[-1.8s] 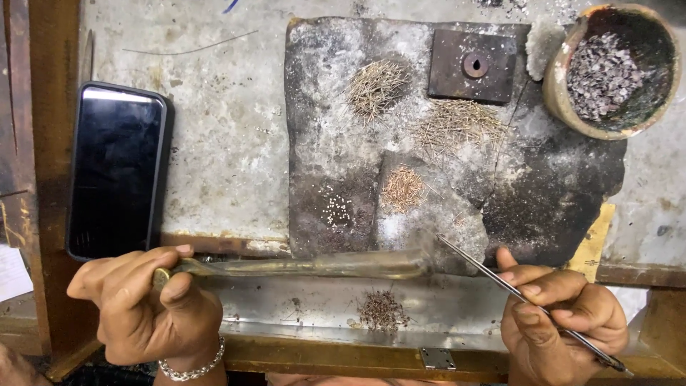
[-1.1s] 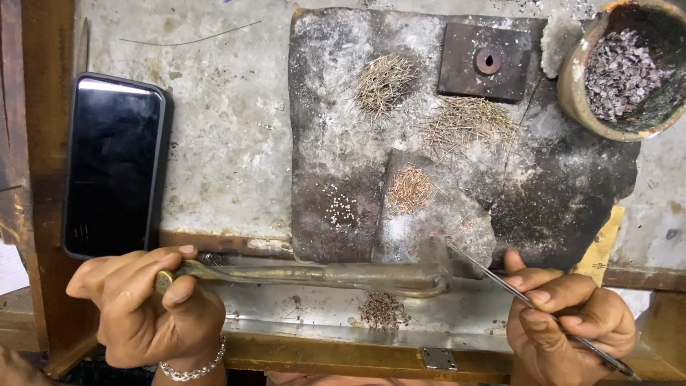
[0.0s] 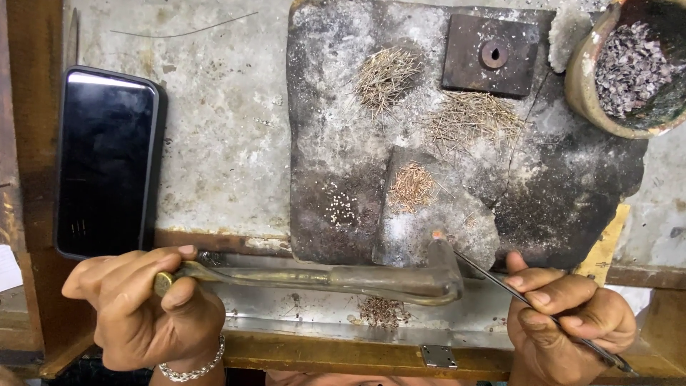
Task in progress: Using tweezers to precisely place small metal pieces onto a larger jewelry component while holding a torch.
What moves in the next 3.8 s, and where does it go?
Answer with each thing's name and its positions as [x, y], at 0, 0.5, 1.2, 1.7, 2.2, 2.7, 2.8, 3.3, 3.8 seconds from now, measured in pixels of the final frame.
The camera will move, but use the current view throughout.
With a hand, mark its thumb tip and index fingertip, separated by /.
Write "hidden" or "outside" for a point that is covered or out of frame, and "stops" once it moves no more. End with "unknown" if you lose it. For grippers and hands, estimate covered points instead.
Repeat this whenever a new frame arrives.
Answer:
brass gas torch: [315, 279] [317, 276] [316, 272] [314, 270] [304, 272] [285, 263] [284, 263] [303, 271] [316, 273]
steel tweezers: [538, 310] [538, 310] [537, 309] [537, 309] [537, 309] [536, 307] [535, 307] [550, 321] [533, 322]
left hand: [177, 287]/[171, 265] [181, 281]/[172, 264] [180, 280]/[173, 260] [182, 278]/[174, 258] [173, 280]/[167, 263] [151, 281]/[148, 263] [150, 282]/[144, 266] [170, 285]/[165, 268] [182, 287]/[178, 267]
right hand: [534, 321]/[567, 327] [533, 321]/[565, 326] [535, 321]/[565, 325] [534, 320]/[565, 325] [535, 322]/[567, 327] [535, 322]/[567, 325] [534, 324]/[567, 328] [546, 343]/[584, 337] [535, 339]/[585, 373]

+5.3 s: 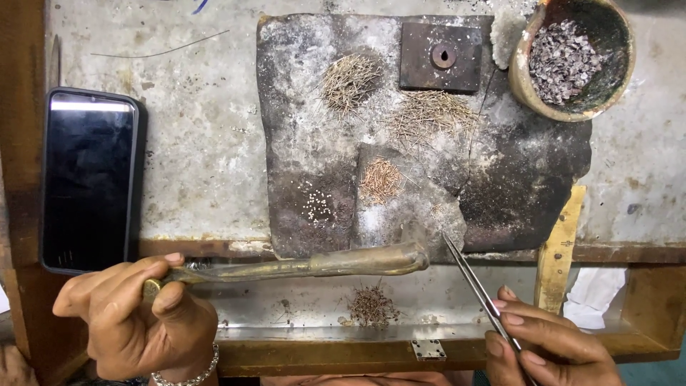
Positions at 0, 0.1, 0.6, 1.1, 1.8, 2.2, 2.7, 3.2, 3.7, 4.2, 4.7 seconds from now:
brass gas torch: [293, 266] [292, 265] [301, 259] [307, 256] [290, 258] [290, 258] [303, 263] [289, 261] [307, 263] stops
steel tweezers: [495, 317] [494, 318] [503, 314] [497, 318] [523, 295] [523, 296] [524, 297] [519, 297] stops
left hand: [166, 288]/[160, 274] [167, 288]/[159, 274] [180, 282]/[168, 265] [188, 277]/[179, 265] [171, 278]/[163, 264] [166, 279]/[161, 265] [181, 278]/[176, 260] [162, 278]/[159, 265] [185, 273]/[176, 257] stops
right hand: [501, 332]/[498, 323] [500, 336]/[505, 351] [516, 339]/[508, 326] [538, 372]/[527, 361] [522, 302]/[543, 315] [522, 307]/[544, 313] [521, 306]/[542, 316] [521, 308]/[541, 313] [515, 306]/[539, 312] stops

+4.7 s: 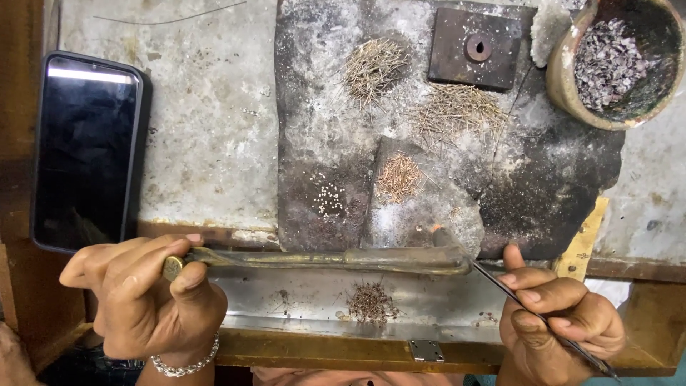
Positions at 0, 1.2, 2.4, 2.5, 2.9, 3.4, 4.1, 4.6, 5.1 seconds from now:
brass gas torch: [323, 259] [325, 259] [326, 261] [321, 261] [298, 257] [292, 255] [291, 255] [295, 258] [310, 264]
steel tweezers: [532, 308] [534, 309] [533, 311] [533, 311] [532, 311] [532, 312] [533, 309] [535, 306] [546, 315]
left hand: [196, 264]/[185, 247] [196, 262]/[188, 247] [190, 265]/[183, 252] [189, 264]/[184, 250] [162, 268]/[156, 251] [154, 270]/[149, 252] [152, 265]/[147, 255] [157, 272]/[152, 255] [175, 269]/[167, 253]
right hand: [528, 320]/[555, 330] [532, 320]/[557, 329] [531, 325]/[559, 328] [532, 324]/[557, 326] [533, 325]/[560, 327] [531, 328]/[562, 329] [534, 320]/[563, 328] [538, 319]/[563, 327] [538, 332]/[571, 331]

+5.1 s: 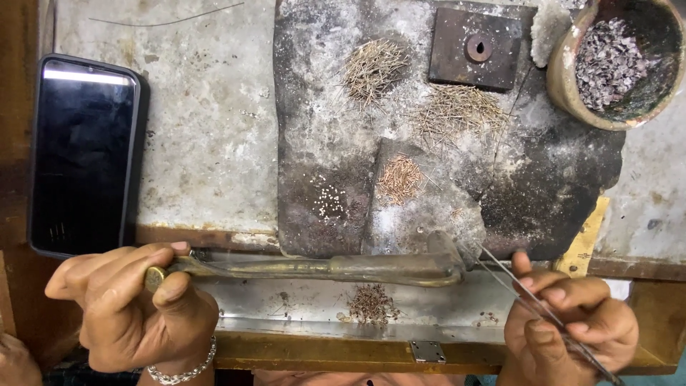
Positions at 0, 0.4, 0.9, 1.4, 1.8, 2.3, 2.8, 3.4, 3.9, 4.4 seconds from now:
brass gas torch: [309, 268] [306, 268] [302, 267] [304, 268] [324, 270] [323, 270] [308, 268] [296, 268] [295, 271] [261, 254]
steel tweezers: [547, 316] [539, 317] [533, 318] [533, 317] [532, 320] [531, 320] [530, 321] [529, 322] [531, 318] [525, 321]
left hand: [172, 275]/[164, 259] [167, 275]/[157, 262] [163, 279]/[157, 260] [167, 276]/[159, 262] [188, 272]/[182, 253] [189, 269]/[182, 255] [169, 275]/[162, 256] [156, 277]/[150, 262] [154, 283]/[149, 261] [122, 276]/[123, 269]
right hand: [539, 333]/[571, 333] [530, 330]/[572, 337] [526, 330]/[562, 337] [530, 330]/[562, 336] [527, 335]/[560, 338] [524, 333]/[561, 338] [525, 334]/[561, 338] [521, 335]/[560, 344] [525, 329]/[561, 336] [523, 339]/[558, 345]

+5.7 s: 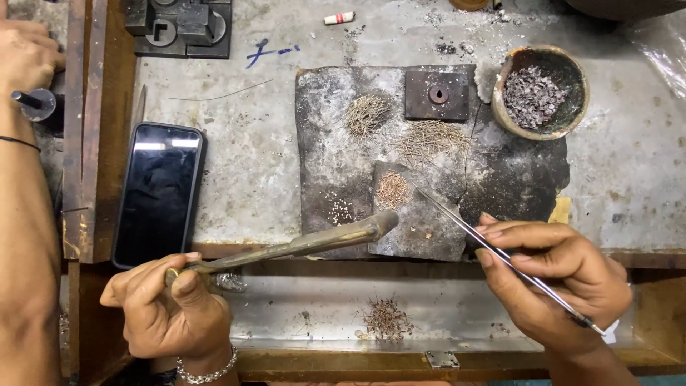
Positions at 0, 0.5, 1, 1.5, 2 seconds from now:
brass gas torch: [287, 248] [304, 243] [313, 248] [313, 257] [315, 262]
steel tweezers: [510, 262] [528, 292] [506, 270] [499, 269] [499, 270]
left hand: [183, 271]/[182, 262] [210, 263]/[203, 259] [219, 257]/[211, 251] [218, 260]/[210, 253] [217, 263]/[206, 257]
right hand: [478, 255]/[513, 270] [521, 301]/[554, 305] [503, 281]/[532, 284] [500, 280]/[527, 278] [498, 280]/[525, 276]

